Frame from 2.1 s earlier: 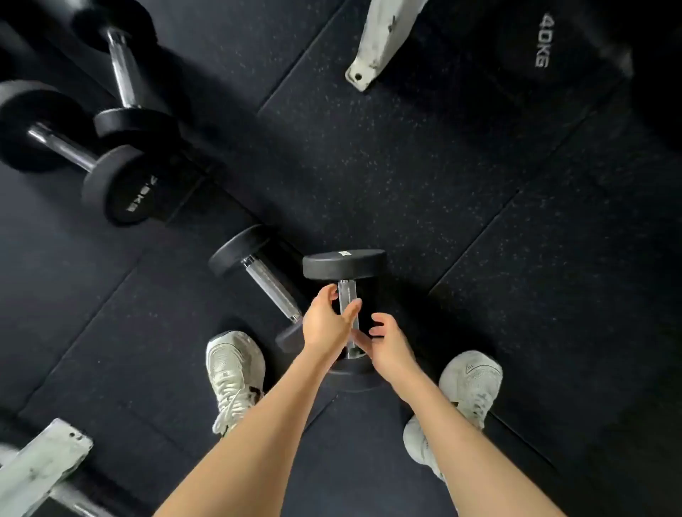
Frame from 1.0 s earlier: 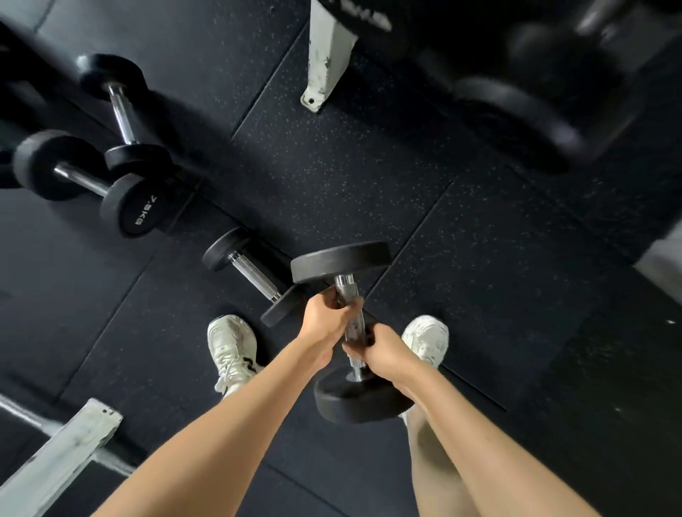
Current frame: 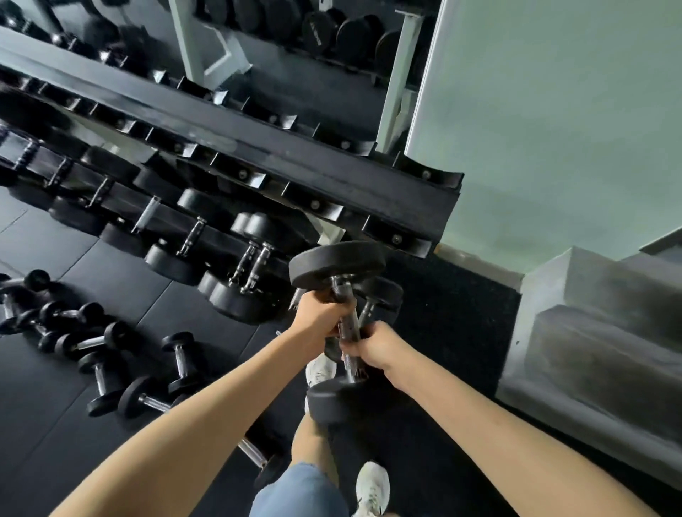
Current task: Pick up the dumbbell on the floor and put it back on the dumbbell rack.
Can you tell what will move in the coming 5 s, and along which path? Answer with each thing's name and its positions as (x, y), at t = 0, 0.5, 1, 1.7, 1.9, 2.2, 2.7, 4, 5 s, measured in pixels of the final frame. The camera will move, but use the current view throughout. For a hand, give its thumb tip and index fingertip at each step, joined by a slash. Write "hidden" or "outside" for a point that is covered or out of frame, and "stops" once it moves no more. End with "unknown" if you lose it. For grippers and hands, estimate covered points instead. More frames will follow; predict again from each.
large black 7.5 kg dumbbell: (347, 330) (390, 218) (415, 202) (414, 192) stops
small black dumbbell with chrome handle: (252, 451) (252, 451) (252, 451) (252, 451) (252, 451) (252, 451) (252, 451) (254, 446) (128, 455)
left hand: (356, 303)/(352, 297) (400, 195)/(402, 186) (430, 175)/(431, 169) (417, 165)/(412, 166) (384, 172)/(381, 176) (314, 216)/(314, 218) (189, 416)/(199, 427) (243, 433)/(246, 435) (119, 430)/(118, 431)
right hand: (337, 345)/(343, 337) (381, 220)/(378, 223) (407, 202)/(405, 203) (406, 183)/(427, 188) (401, 178)/(423, 174) (349, 222)/(369, 209) (245, 455)/(262, 436) (251, 457)/(259, 449) (97, 487)/(126, 470)

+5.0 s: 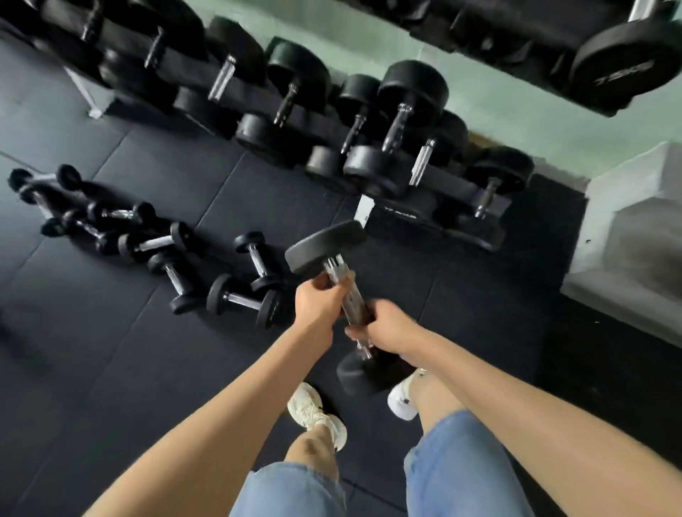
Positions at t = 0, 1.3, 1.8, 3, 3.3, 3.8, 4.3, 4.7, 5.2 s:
small black dumbbell with chrome handle: (351, 306) outside outside outside stops
left hand: (355, 275)/(353, 277) outside outside (356, 67)/(352, 92) (229, 169)/(234, 191) (169, 283)/(169, 300) (224, 293)/(230, 304) (238, 292)/(240, 295) (232, 295)/(231, 296)
right hand: (338, 332)/(348, 321) outside outside/(504, 0) (423, 74)/(433, 76) (302, 184)/(315, 184) (220, 273)/(236, 271) (230, 299)/(241, 291) (242, 310)/(255, 306) (240, 315)/(250, 316)

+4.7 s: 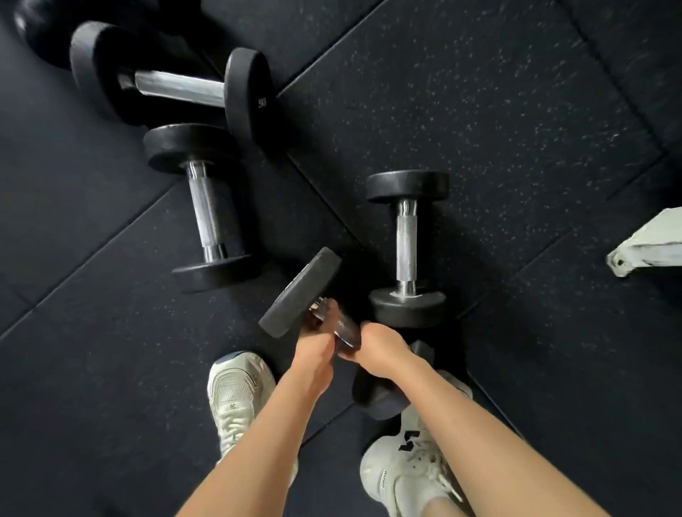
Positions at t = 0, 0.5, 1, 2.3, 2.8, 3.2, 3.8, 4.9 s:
large black 7.5 kg dumbbell: (341, 328) (345, 382) hidden hidden hidden hidden hidden hidden
left hand: (337, 306)/(337, 309) (342, 352)/(337, 352) unknown
right hand: (333, 350)/(356, 341) (343, 410)/(358, 404) unknown

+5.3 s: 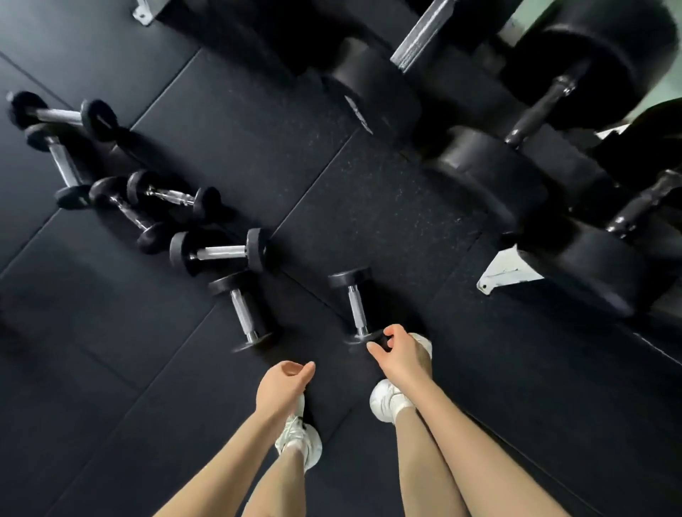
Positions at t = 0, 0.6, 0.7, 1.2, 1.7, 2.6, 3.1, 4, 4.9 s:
small black dumbbell with chrome handle: (357, 309) (356, 310) (356, 310) (358, 329) (535, 354) hidden outside outside outside
left hand: (315, 361)/(310, 372) (357, 291)/(356, 292) (357, 287)/(357, 289) (360, 308)/(360, 307) (568, 290)/(569, 283) unknown
right hand: (370, 340)/(383, 333) (348, 310)/(358, 309) (347, 311)/(356, 312) (347, 327)/(359, 320) (503, 371)/(506, 321) unknown

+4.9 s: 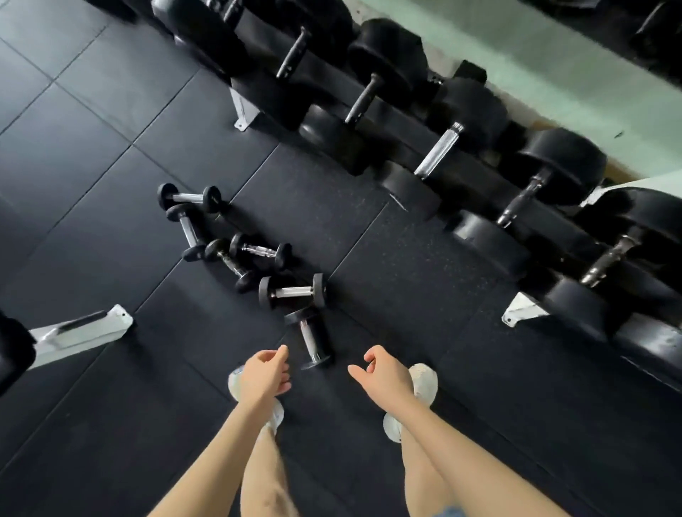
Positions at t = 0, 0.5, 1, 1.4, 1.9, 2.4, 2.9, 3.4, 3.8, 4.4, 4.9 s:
small black dumbbell with chrome handle: (310, 339) (310, 339) (308, 342) (308, 347) (353, 351) (577, 274) outside outside outside outside outside
left hand: (286, 348)/(285, 362) (288, 330)/(287, 334) (306, 325)/(308, 328) (305, 328)/(306, 333) (354, 320)/(356, 326) (600, 198)/(600, 221) outside outside outside outside (322, 201)/(325, 205)
right hand: (350, 362)/(363, 357) (300, 343)/(317, 337) (303, 350)/(313, 352) (305, 350)/(312, 359) (339, 353)/(349, 362) (560, 274)/(539, 290) outside outside outside outside (383, 215)/(391, 225)

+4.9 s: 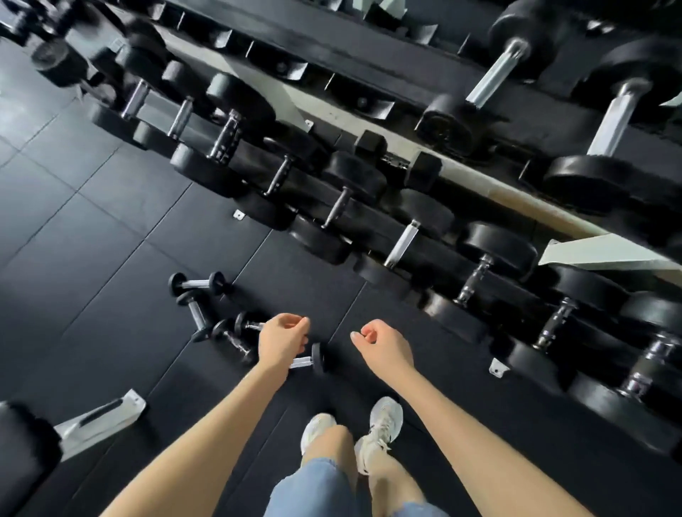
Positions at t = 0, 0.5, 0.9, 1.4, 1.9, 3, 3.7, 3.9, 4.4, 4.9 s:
small black 5 kg dumbbell: (300, 361) (300, 361) (300, 361) (292, 364) (277, 363) (317, 140) (368, 24) (372, 30) (368, 15) (351, 11)
left hand: (307, 322)/(309, 324) (235, 395)/(235, 397) (266, 374)/(270, 379) (286, 362)/(293, 365) (277, 356)/(278, 365) (331, 124)/(323, 133) (385, 22)/(379, 32) (389, 31)/(382, 42) (376, 16)/(364, 31) (242, 183)/(243, 196)
right hand: (352, 331)/(361, 334) (269, 373)/(281, 367) (283, 369)/(292, 357) (297, 368)/(301, 360) (284, 371)/(292, 369) (313, 165)/(320, 174) (361, 47)/(359, 58) (363, 51)/(363, 60) (367, 33)/(392, 47) (272, 198)/(290, 197)

